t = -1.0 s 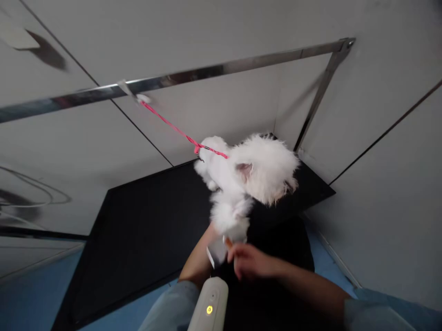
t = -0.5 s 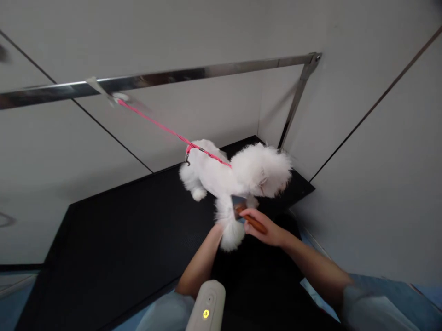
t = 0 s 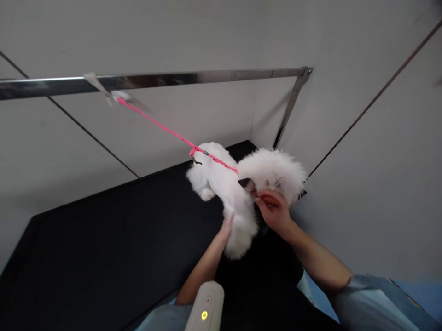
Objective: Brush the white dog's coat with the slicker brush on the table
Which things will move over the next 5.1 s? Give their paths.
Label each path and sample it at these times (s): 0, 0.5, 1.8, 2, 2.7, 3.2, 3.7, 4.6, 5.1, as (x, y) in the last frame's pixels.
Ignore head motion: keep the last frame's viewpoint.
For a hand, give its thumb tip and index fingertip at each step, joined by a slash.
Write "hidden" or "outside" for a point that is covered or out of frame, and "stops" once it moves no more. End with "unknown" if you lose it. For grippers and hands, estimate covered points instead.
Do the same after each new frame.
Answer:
slicker brush with orange handle: (254, 190) (247, 188) (241, 188) (237, 196) (253, 187) (242, 198) (272, 202) (277, 306) outside
white fluffy dog: hidden (245, 181) (249, 177) (250, 176) (237, 187) (228, 186) (225, 181) (235, 189) (238, 191)
right hand: (248, 202)/(248, 204) (242, 198)/(244, 198) (241, 192)/(242, 192) (241, 193)/(242, 193) (245, 199)/(246, 199) (241, 204)/(242, 202) (268, 206)/(267, 207) (260, 277)/(275, 290) outside/(250, 319)

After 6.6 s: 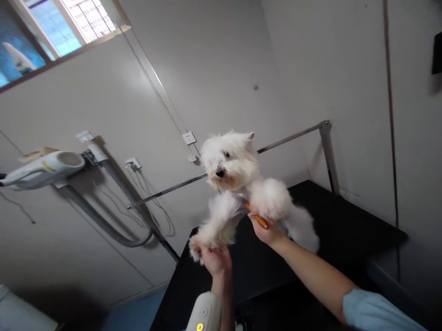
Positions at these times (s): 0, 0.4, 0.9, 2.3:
slicker brush with orange handle: (250, 210) (261, 214) hidden (216, 198)
white fluffy dog: (249, 195) (248, 198) (233, 202) (203, 152)
left hand: (194, 236)/(206, 226) (190, 238)/(199, 228) (174, 248)/(188, 240) (156, 129)/(168, 143)

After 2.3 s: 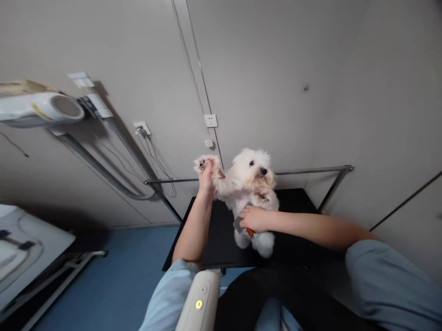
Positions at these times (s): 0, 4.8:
slicker brush with orange handle: (245, 226) (232, 225)
white fluffy dog: (250, 197) (233, 205)
left hand: (208, 156)/(215, 170) (209, 176)/(211, 190)
right hand: (242, 223)/(244, 223) (231, 232)/(234, 232)

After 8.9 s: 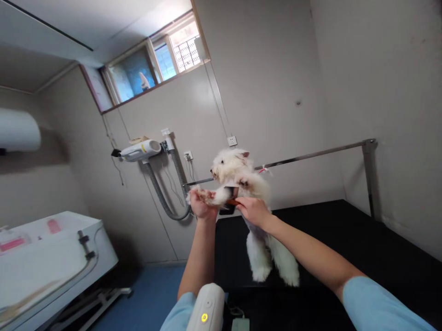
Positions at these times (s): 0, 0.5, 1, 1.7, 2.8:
slicker brush with orange handle: (231, 200) (242, 197) (231, 180) (241, 193) (240, 199)
white fluffy dog: (253, 204) (252, 185) (242, 158) hidden (234, 171)
left hand: (187, 186)/(201, 197) (208, 143)/(214, 157) (214, 132)/(215, 139) unknown
right hand: (242, 207)/(241, 204) (246, 201)/(238, 192) (242, 183)/(235, 180) (252, 198)/(245, 196) (248, 201)/(244, 203)

